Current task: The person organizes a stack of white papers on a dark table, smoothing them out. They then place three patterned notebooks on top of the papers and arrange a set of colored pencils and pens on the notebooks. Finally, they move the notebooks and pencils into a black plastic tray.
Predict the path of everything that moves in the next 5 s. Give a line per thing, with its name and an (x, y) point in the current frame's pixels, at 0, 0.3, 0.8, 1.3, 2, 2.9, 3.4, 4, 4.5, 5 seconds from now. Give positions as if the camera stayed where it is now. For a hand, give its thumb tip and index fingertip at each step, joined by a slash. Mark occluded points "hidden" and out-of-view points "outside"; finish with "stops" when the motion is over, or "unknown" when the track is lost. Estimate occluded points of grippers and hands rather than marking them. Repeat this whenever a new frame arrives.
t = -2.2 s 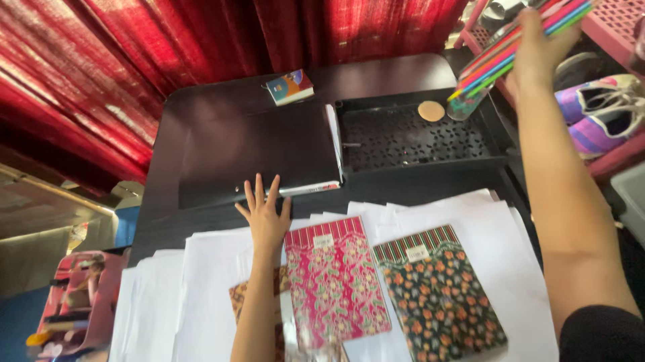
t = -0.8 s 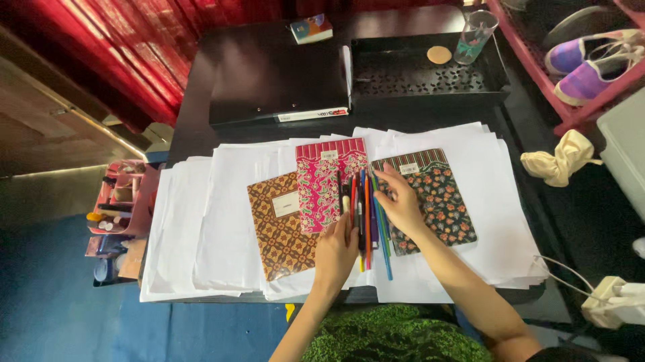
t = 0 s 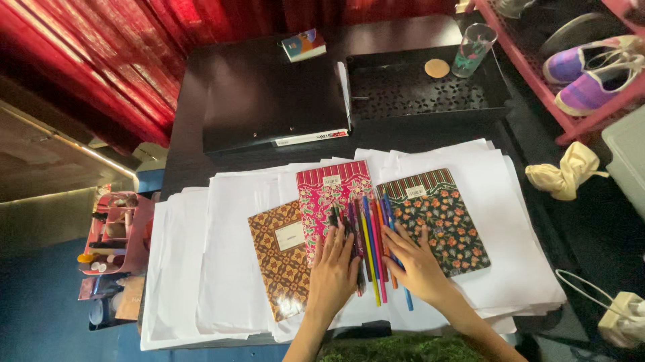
clear printed drinking glass: (472, 51) (472, 51) (472, 51) (472, 51) (472, 51) (472, 51) (466, 49) (399, 141) (414, 192) (420, 193)
left hand: (358, 257)/(350, 233) (364, 265)/(352, 235) (331, 246)/(324, 230) (305, 171)/(293, 155) (324, 151)/(311, 125) (315, 145)/(303, 127) (306, 218)/(300, 206) (327, 232)/(320, 224) (339, 252)/(329, 237) (347, 254)/(335, 233)
right hand: (383, 260)/(381, 235) (377, 257)/(374, 232) (424, 220)/(427, 203) (421, 221)/(426, 204) (418, 155)/(429, 127) (385, 126)/(396, 103) (459, 64)/(464, 52) (416, 153)/(416, 152) (428, 218)/(430, 203) (384, 252)/(394, 223)

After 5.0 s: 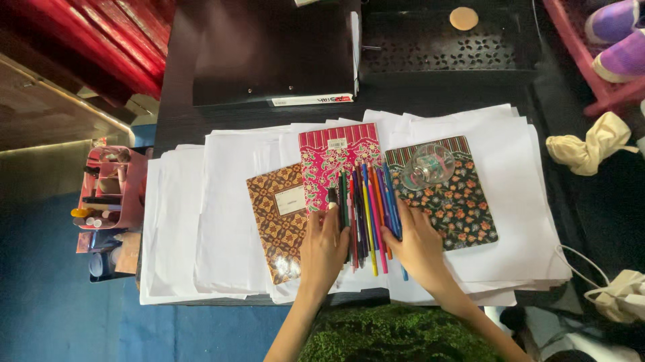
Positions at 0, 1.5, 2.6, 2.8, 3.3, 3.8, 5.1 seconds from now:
bunch of colored pencils and pens: (365, 217) (363, 214) (367, 220) (374, 227) (360, 211) (360, 211) (359, 216)
left hand: (345, 228)/(334, 206) (375, 230)/(363, 199) (392, 232)/(362, 192) (403, 250)/(358, 193) (412, 269)/(404, 224) (393, 252)/(393, 234) (367, 235)/(362, 226)
right hand: (384, 228)/(397, 198) (371, 239)/(382, 223) (405, 244)/(380, 217) (389, 260)/(384, 240) (457, 245)/(457, 228) (448, 162)/(461, 150) (375, 236)/(388, 227)

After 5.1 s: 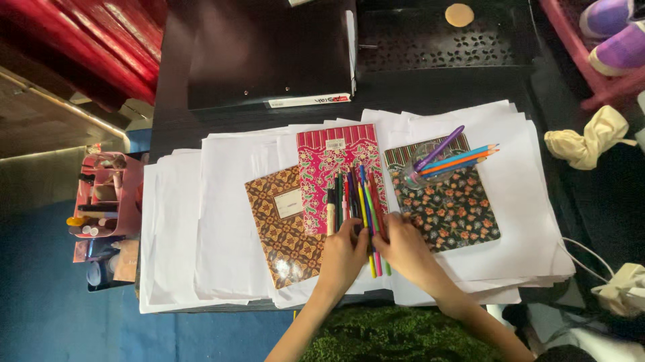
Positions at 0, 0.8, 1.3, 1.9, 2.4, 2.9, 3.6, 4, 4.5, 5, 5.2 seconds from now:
bunch of colored pencils and pens: (358, 214) (362, 220) (357, 236) (372, 236) (350, 214) (350, 214) (346, 216) (348, 220) (348, 216) (400, 191) (444, 162)
left hand: (366, 232)/(361, 224) (372, 231)/(367, 218) (371, 246)/(385, 244) (408, 266)/(401, 260) (409, 265)/(405, 258) (380, 247)/(373, 251) (345, 234)/(340, 227) (349, 234)/(342, 227) (364, 210)/(368, 205) (428, 165)/(428, 184) (463, 149)/(453, 170)
right hand: (374, 233)/(387, 224) (371, 241)/(380, 232) (429, 207)/(377, 221) (403, 273)/(398, 232) (452, 255)/(451, 241) (456, 168)/(477, 144) (354, 229)/(365, 196) (365, 233)/(372, 217) (363, 246)/(363, 220) (402, 244)/(396, 239) (412, 242)/(407, 233)

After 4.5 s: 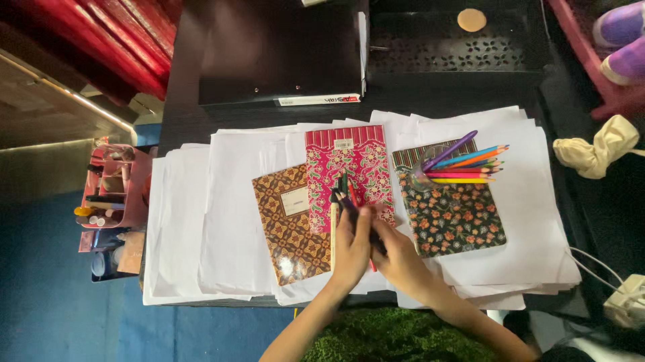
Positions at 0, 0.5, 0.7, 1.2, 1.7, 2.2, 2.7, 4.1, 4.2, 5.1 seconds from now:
bunch of colored pencils and pens: (351, 216) (404, 192) (449, 165) (456, 166) (344, 229) (354, 234) (361, 239) (381, 148) (397, 146) (441, 160)
left hand: (367, 211)/(371, 205) (433, 167)/(432, 185) (468, 152)/(457, 172) (453, 182)/(427, 133) (339, 218)/(322, 218) (357, 230)/(344, 238) (361, 232)/(352, 242) (406, 113)/(402, 125) (426, 110)/(420, 122) (465, 141)/(463, 124)
right hand: (366, 246)/(366, 220) (405, 245)/(399, 240) (414, 244)/(410, 235) (402, 242)/(397, 233) (355, 240)/(364, 236) (363, 242)/(364, 238) (364, 243)/(361, 242) (385, 246)/(391, 248) (386, 246)/(390, 248) (380, 247)/(384, 246)

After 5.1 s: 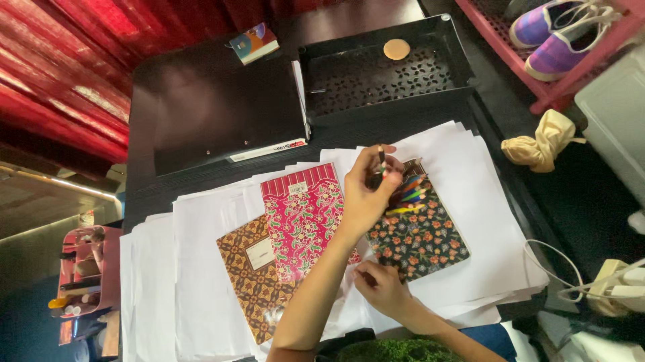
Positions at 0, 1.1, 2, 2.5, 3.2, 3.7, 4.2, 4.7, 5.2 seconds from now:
bunch of colored pencils and pens: (391, 183) (362, 97) (454, 7) (445, 6) stops
clear printed drinking glass: (388, 188) (357, 105) (441, 23) (432, 28) stops
pink floral notebook: (307, 221) (307, 221) (307, 221) (307, 221) (307, 221) (299, 233) (298, 244) (359, 239) (366, 152)
black notebook with orange flowers: (414, 221) (414, 221) (414, 221) (414, 221) (399, 218) (401, 223) (364, 229) (359, 243) (370, 152)
left hand: (398, 169)/(394, 152) (387, 115)/(331, 57) (469, 29)/outside (455, 30)/outside (302, 244)/(267, 225) (283, 254)/(273, 235) (298, 275)/(292, 254) (332, 274)/(330, 265) (324, 202)/(319, 179)
right hand: (356, 275)/(359, 274) (361, 272)/(361, 279) (437, 203)/(435, 200) (438, 202)/(434, 201) (413, 203)/(428, 189) (423, 211)/(433, 208) (394, 217)/(391, 198) (382, 243)/(394, 216) (406, 162)/(402, 153)

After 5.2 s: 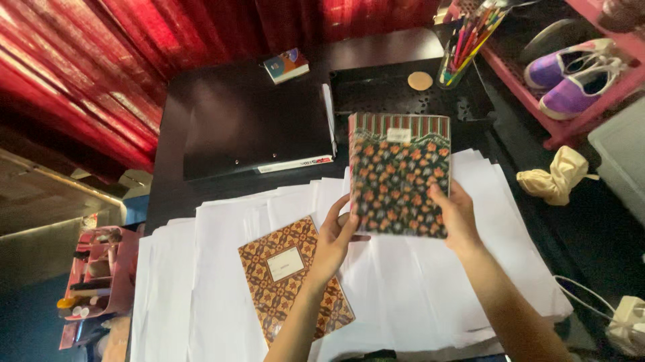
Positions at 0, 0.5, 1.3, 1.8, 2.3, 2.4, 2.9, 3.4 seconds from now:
pink floral notebook: (395, 175) (400, 102) (385, 106) hidden hidden hidden hidden hidden
black notebook with orange flowers: (400, 175) (405, 96) (387, 99) (388, 101) (387, 103) (387, 103) stops
left hand: (355, 218)/(350, 197) (362, 226)/(358, 214) (347, 229)/(351, 226) (334, 232)/(335, 231) (334, 231)/(333, 231) (333, 230)/(333, 230) (333, 234)/(332, 235) (323, 236)/(324, 236)
right hand: (433, 187)/(428, 179) (406, 100)/(410, 109) (400, 107)/(393, 105) (438, 92)/(430, 79) (425, 84)/(425, 82) (426, 86)/(426, 86) (425, 82)/(425, 85) (439, 97)/(436, 99)

